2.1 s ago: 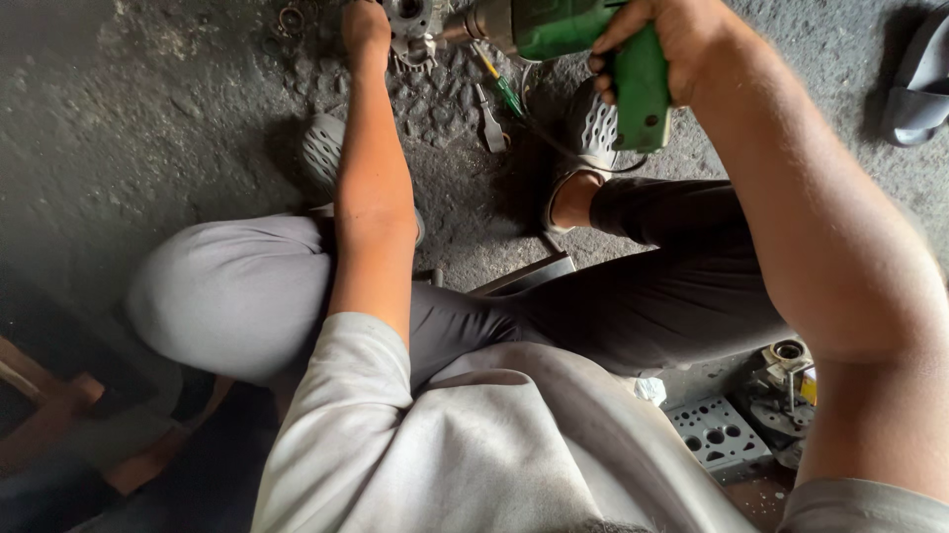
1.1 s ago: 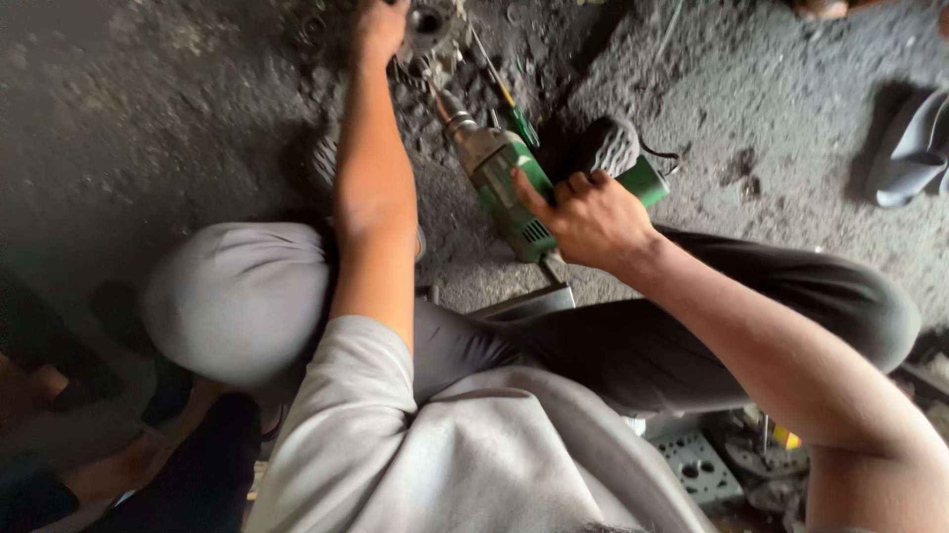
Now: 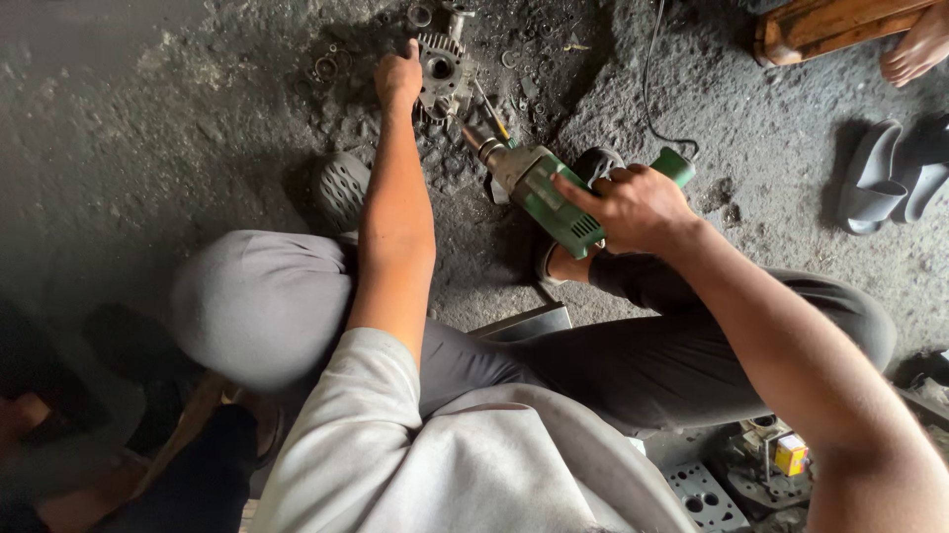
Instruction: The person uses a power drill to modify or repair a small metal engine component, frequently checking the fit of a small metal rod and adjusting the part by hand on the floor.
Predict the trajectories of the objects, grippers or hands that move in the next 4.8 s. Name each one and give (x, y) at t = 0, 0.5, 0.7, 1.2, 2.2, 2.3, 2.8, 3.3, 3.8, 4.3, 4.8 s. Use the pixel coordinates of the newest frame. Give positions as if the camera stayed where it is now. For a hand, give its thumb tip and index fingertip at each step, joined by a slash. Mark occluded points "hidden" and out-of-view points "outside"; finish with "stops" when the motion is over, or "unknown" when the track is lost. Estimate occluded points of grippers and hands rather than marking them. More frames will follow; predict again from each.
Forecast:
green power drill: (552, 192) (533, 149) (486, 202) (476, 227) (498, 193) (484, 214) (491, 229) (484, 223) (516, 120) (587, 132) (482, 221)
finned metal cylinder head: (442, 73) (440, 83) (441, 79) (442, 74) (441, 79) (436, 78) (441, 67) (436, 67) (436, 75) (433, 77) (421, 68)
long-shank grinding bit: hidden hidden hidden (437, 118) hidden hidden (440, 122) (440, 115) (445, 110) (450, 104) (429, 108)
left hand: (412, 40)/(408, 68) (410, 44)/(403, 69) (412, 41)/(406, 76) (411, 39)/(408, 75) (408, 43)/(402, 78) (408, 44)/(406, 78) (412, 33)/(407, 70) (404, 31)/(401, 64) (405, 39)/(402, 78) (406, 41)/(389, 63) (393, 36)/(387, 56)
right hand: (591, 231)/(557, 174) (596, 191)/(565, 132) (538, 253)/(529, 167) (516, 272)/(496, 207) (539, 270)/(524, 180) (527, 243)/(494, 205) (511, 277)/(482, 248) (511, 268)/(477, 232) (577, 145)/(557, 59) (619, 184)/(610, 152) (524, 258)/(505, 208)

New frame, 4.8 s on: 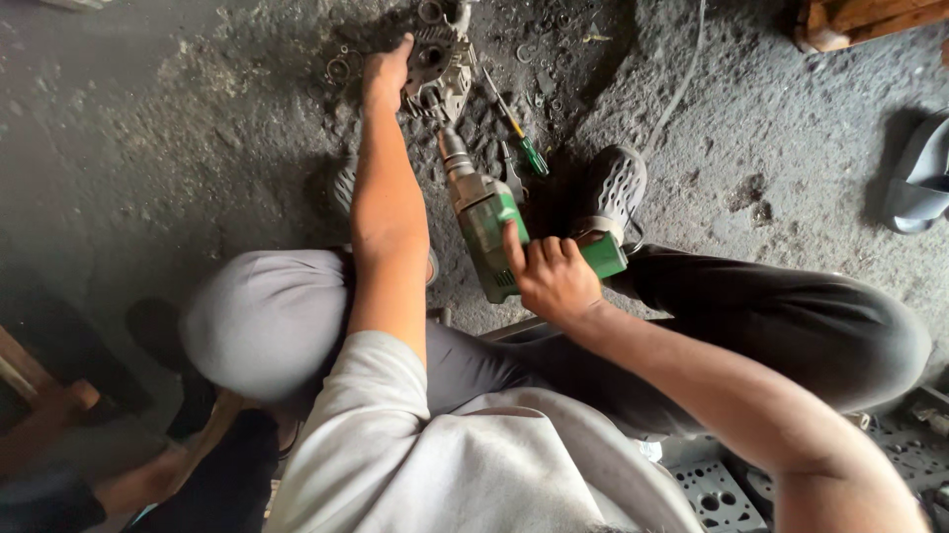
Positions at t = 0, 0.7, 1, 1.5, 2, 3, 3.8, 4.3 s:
green power drill: (491, 230) (496, 235) (496, 230) (522, 220) (583, 186) (502, 242) (496, 256) (505, 246)
finned metal cylinder head: (437, 65) (439, 69) (449, 72) (450, 76) (453, 93) (457, 76) stops
long-shank grinding bit: (439, 116) (439, 117) (449, 116) (454, 123) (456, 125) (459, 129) (448, 134) (451, 132)
left hand: (409, 33)/(403, 52) (414, 38)/(397, 62) (429, 40)/(403, 67) (426, 42)/(400, 65) (438, 49)/(414, 71) (435, 36)/(408, 64) (429, 50)/(408, 70) (427, 44)/(407, 75)
right hand: (534, 268)/(514, 217) (529, 275)/(512, 237) (525, 273)/(512, 233) (555, 258)/(539, 217) (638, 194)/(587, 162) (525, 279)/(510, 244) (539, 316)/(532, 237) (536, 314)/(548, 232)

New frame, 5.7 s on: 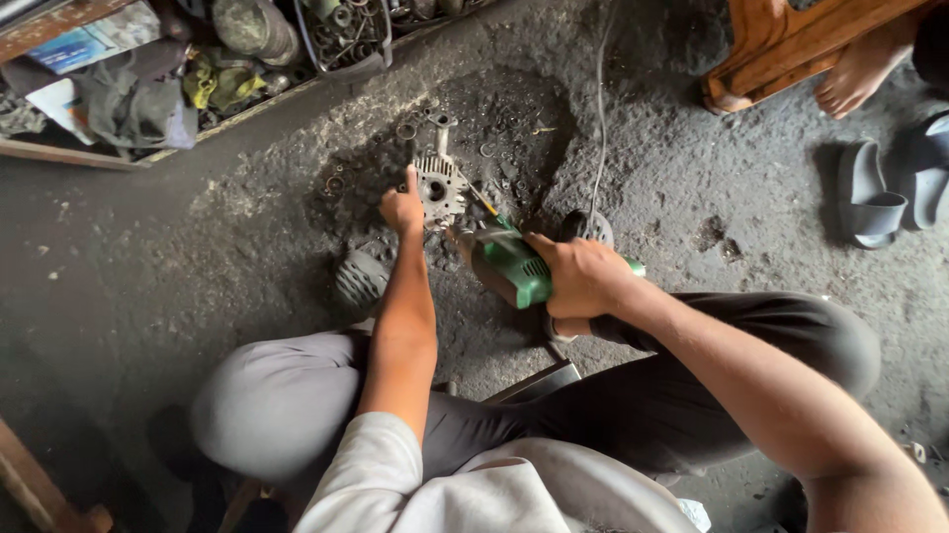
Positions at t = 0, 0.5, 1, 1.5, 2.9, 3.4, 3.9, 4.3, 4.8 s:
green power drill: (512, 266) (508, 305) (549, 292) (545, 312) (598, 232) stops
long-shank grinding bit: hidden (451, 248) (475, 238) (496, 229) (577, 134) stops
left hand: (411, 165)/(400, 194) (411, 173)/(399, 197) (518, 212)/(518, 225) (535, 227)/(531, 231) (130, 181)/(84, 167) outside outside outside outside
right hand: (566, 297)/(531, 230) (559, 324)/(509, 283) (574, 315)/(525, 279) (607, 342)/(547, 294) (552, 173)/(587, 126) (562, 222)/(604, 172) (588, 221)/(627, 173) (555, 196)/(589, 152) (571, 125)/(604, 78)

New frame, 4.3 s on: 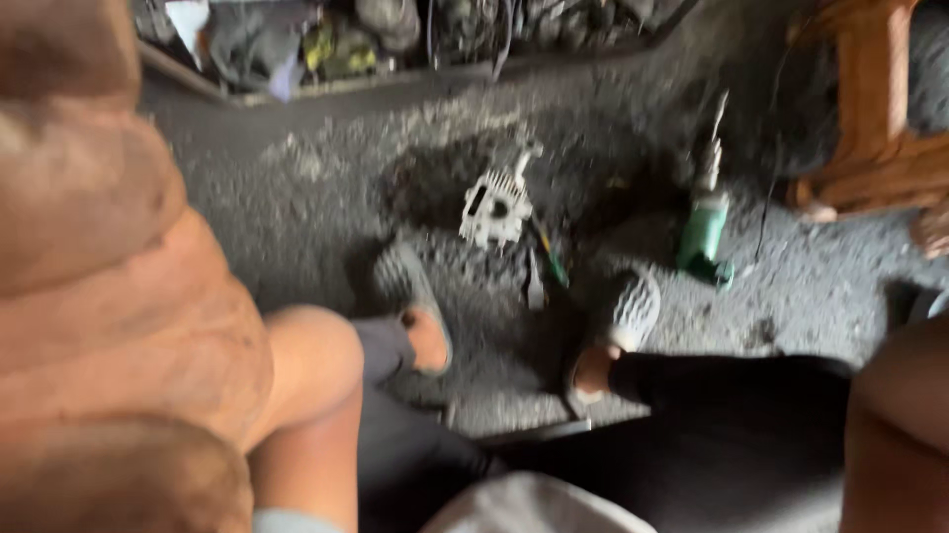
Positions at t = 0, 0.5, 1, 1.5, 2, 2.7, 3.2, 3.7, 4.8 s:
green power drill: (704, 225) (704, 225) (704, 225) (704, 225) (674, 126) (571, 124) (504, 82) (474, 32) outside
long-shank grinding bit: (719, 114) (719, 114) (719, 114) (719, 114) (688, 21) (510, 36) (410, 66) (382, 78) (475, 77)
left hand: (87, 171)/(56, 130) (169, 98)/(149, 67) (422, 89)/(405, 95) (449, 141)/(444, 145) (442, 123)/(438, 125) (479, 97)/(480, 107) (460, 111)/(461, 118) (450, 102)/(447, 109) (497, 91)/(511, 107)
right hand: (649, 170)/(691, 141) (690, 98)/(731, 66) (540, 172)/(551, 146) (571, 225)/(573, 210) (681, 227)/(677, 182) (633, 234)/(593, 200) (554, 203)/(515, 181) (554, 187)/(521, 160) (614, 234)/(574, 177)

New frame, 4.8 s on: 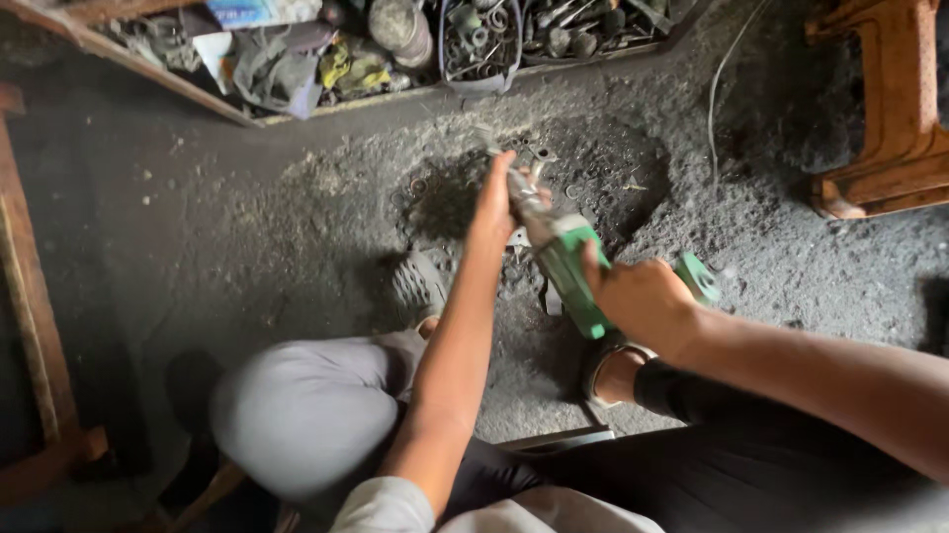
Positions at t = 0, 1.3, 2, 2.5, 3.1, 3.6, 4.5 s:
green power drill: (566, 259) (646, 368) (647, 361) stops
long-shank grinding bit: (488, 142) (588, 172) stops
small black tray of bits: (564, 33) (564, 33) (571, 44) (574, 118) (576, 127) stops
round wire brush bit: hidden (557, 55) (572, 64) (585, 133) (589, 149) (585, 157) (630, 195)
left hand: (511, 154)/(524, 168) (530, 71)/(540, 86) (557, 82)/(559, 95) (583, 157)/(596, 158) (594, 163)/(576, 138) (589, 169)/(577, 151) (606, 202)/(601, 176)
right hand: (634, 305)/(590, 246) (669, 428)/(660, 381) (665, 426)/(657, 378) (667, 426)/(658, 379) (670, 429)/(657, 374) (670, 433)/(655, 376) (653, 432)/(651, 376)

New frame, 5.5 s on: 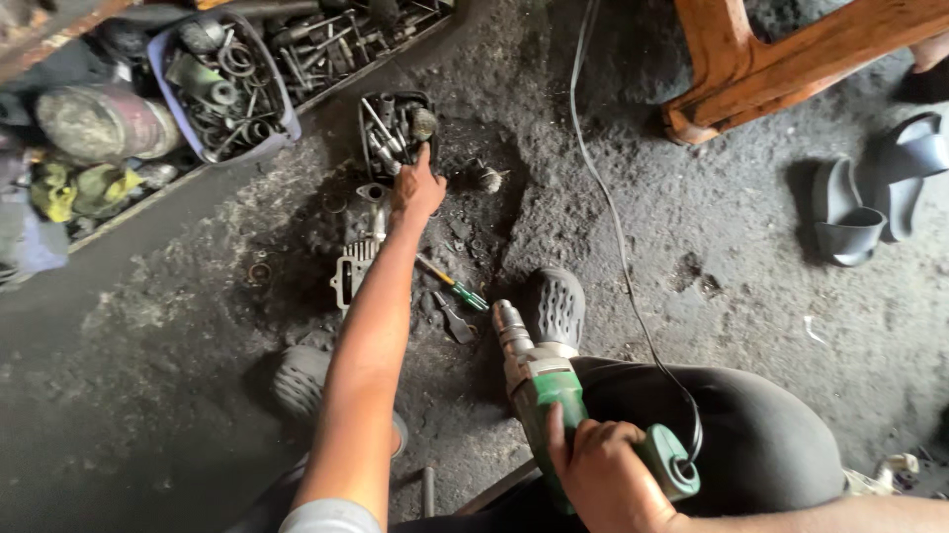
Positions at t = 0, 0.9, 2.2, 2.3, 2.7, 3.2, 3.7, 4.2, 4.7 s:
green power drill: (549, 400) (550, 403) (542, 379) (541, 380) (541, 380) (541, 383) (545, 381) (537, 382) (534, 385)
thin metal rod bit: hidden (420, 152) (483, 294) (481, 293) (484, 289) (484, 293) (488, 293) (477, 294) (470, 294)
left hand: (437, 177)/(425, 144) (428, 168)/(427, 170) (487, 288)/(494, 289) (486, 287)/(493, 288) (489, 289)/(494, 291) (482, 299)/(491, 299) (487, 295)/(493, 293) (474, 283)/(486, 289) (462, 288)/(477, 294)
right hand: (582, 462)/(563, 405) (588, 464)/(564, 406) (602, 433)/(547, 394) (602, 436)/(547, 395) (610, 446)/(544, 400) (623, 456)/(545, 404) (613, 447)/(545, 399) (607, 450)/(538, 404) (601, 454)/(532, 405)

